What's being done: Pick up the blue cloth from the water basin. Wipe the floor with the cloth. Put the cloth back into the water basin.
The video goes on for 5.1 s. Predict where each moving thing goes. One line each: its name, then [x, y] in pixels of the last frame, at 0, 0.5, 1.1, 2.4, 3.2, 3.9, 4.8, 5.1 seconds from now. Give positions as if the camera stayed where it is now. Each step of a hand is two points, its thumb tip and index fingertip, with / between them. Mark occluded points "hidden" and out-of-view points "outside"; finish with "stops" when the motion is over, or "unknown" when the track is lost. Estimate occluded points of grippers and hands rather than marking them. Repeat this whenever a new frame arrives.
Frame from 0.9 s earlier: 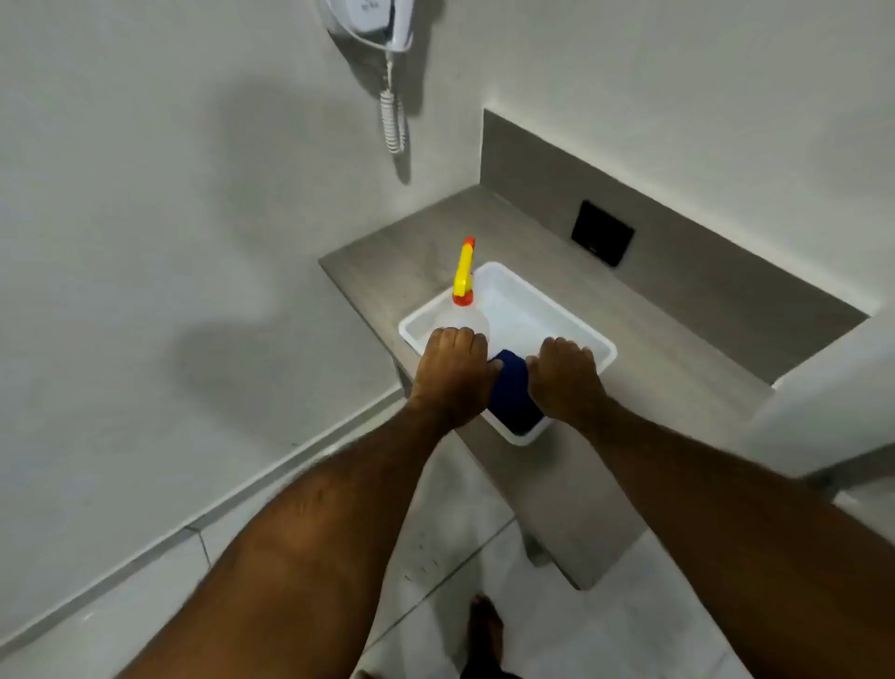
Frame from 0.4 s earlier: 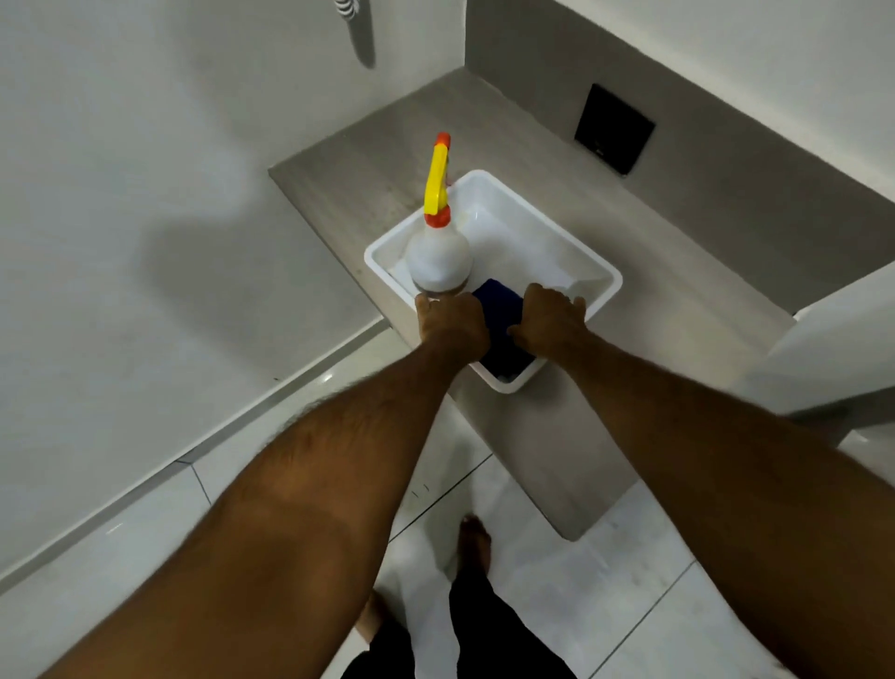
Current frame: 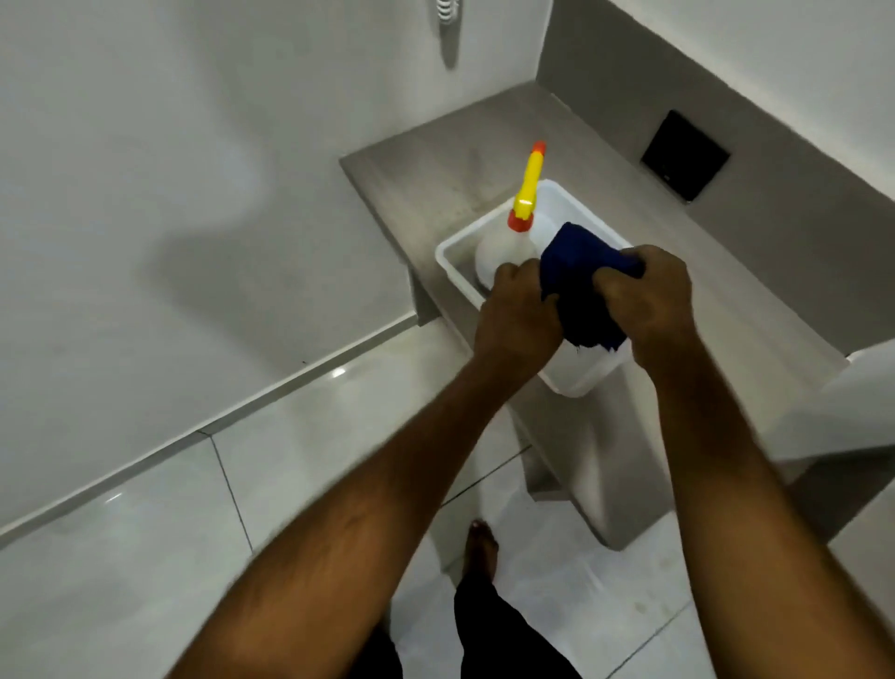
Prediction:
blue cloth: [583, 284] [381, 449] [436, 469] [385, 450] [437, 455] [417, 492] [359, 518] [316, 462]
left hand: [553, 288]/[545, 273] [340, 449]/[329, 420] [359, 519]/[337, 487] [362, 523]/[341, 477] [363, 522]/[341, 476] [363, 523]/[341, 477] [340, 491]/[330, 498] [320, 457]/[338, 464]
right hand: [596, 277]/[604, 260] [388, 448]/[394, 433] [440, 480]/[442, 463] [379, 469]/[380, 450] [435, 466]/[434, 452] [400, 506]/[412, 485] [362, 526]/[361, 502] [316, 490]/[333, 438]

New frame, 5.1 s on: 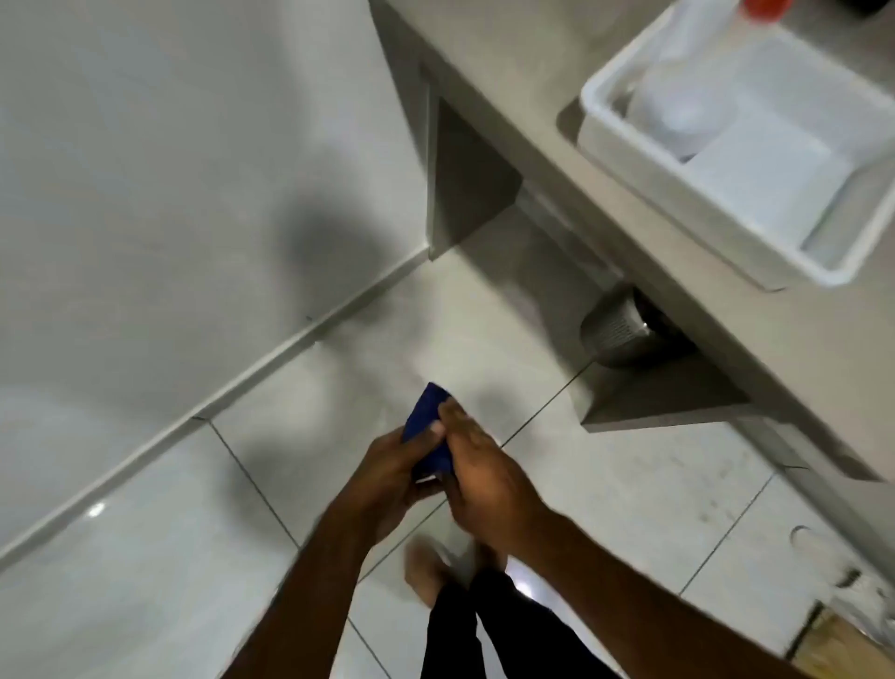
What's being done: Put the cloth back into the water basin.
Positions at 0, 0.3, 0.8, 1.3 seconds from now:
blue cloth: [429, 433] [573, 407] outside [773, 206]
left hand: [443, 426]/[456, 431] [545, 406]/[556, 345] outside/[850, 137] [747, 193]/[720, 192]
right hand: [438, 471]/[444, 398] [630, 459]/[632, 311] outside [804, 192]/[810, 168]

